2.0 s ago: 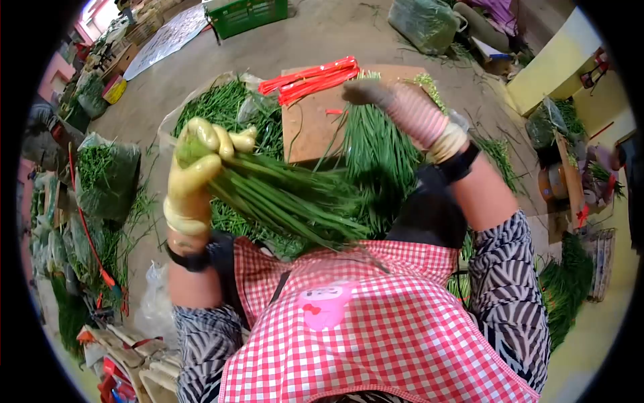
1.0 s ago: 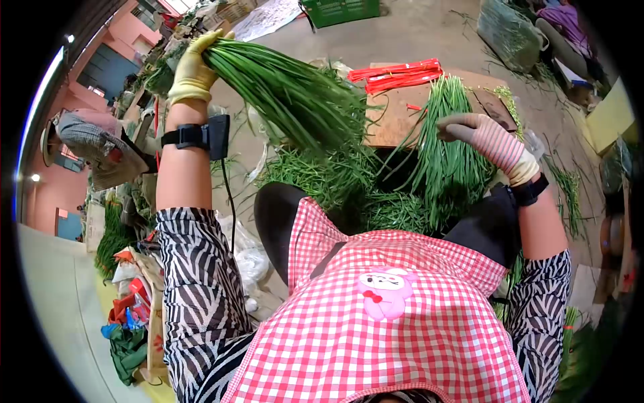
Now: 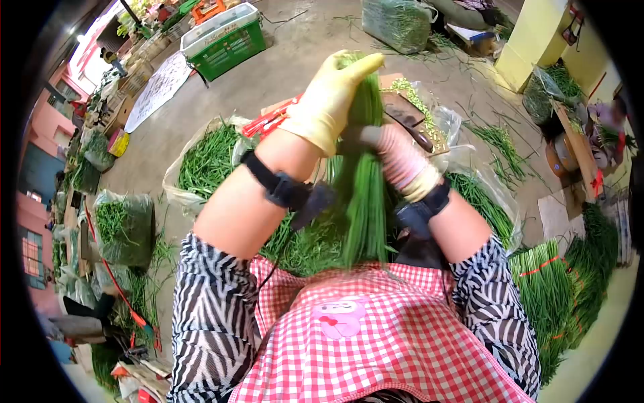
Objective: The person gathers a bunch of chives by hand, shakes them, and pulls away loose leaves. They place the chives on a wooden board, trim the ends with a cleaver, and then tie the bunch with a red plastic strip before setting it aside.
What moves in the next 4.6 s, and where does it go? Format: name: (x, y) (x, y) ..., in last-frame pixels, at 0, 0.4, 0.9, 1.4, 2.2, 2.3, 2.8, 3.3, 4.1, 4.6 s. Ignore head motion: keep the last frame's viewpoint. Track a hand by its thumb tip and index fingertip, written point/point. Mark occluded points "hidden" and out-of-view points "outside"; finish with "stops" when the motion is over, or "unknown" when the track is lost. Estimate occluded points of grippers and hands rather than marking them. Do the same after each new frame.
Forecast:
bunch of green chives: (364, 161) (401, 154) (368, 167) (377, 168) (372, 170) (369, 168) (365, 164) (365, 164) (367, 165) (361, 170)
red plastic tie strip: (313, 144) (313, 144) (313, 144) (313, 144) (313, 144) (315, 146) (316, 144) (317, 135) (336, 120) (350, 110)
left hand: (377, 65)/(367, 59) (338, 116)/(319, 109) (350, 125)/(326, 120) (380, 117)/(384, 115) (379, 120)/(378, 112) (381, 119)/(380, 108) (311, 148)/(301, 159) (307, 139)/(307, 146) (359, 119)/(355, 125) (353, 114)/(354, 122)
right hand: (353, 136)/(341, 126) (375, 106)/(374, 104) (355, 116)/(377, 119) (372, 128)/(369, 121) (379, 113)/(385, 116) (378, 115)/(385, 120) (377, 111)/(387, 115) (387, 109)/(390, 110) (362, 110)/(365, 111) (353, 120)/(358, 119)

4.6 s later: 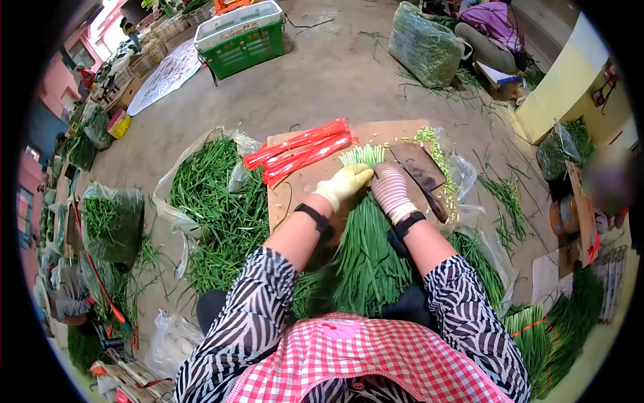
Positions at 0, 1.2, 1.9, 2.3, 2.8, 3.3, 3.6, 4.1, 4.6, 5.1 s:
bunch of green chives: (368, 232) (373, 228) (371, 231) (370, 232) (373, 231) (369, 231) (373, 231) (383, 238) stops
left hand: (372, 172)/(371, 181) (384, 167)/(378, 179) (366, 174)/(366, 179) (365, 173)/(365, 181) (376, 171)/(365, 177) (363, 174)/(364, 181) (366, 180)/(364, 183) (375, 188)/(377, 183) (373, 174)/(374, 169) (376, 165)/(370, 171)
right hand: (370, 174)/(374, 173) (379, 171)/(375, 167) (368, 182)/(377, 175) (373, 173)/(374, 175) (376, 172)/(378, 172) (373, 173)/(375, 176) (375, 171)/(379, 171) (367, 168)/(365, 163) (394, 178)/(395, 174) (373, 182)/(374, 179)

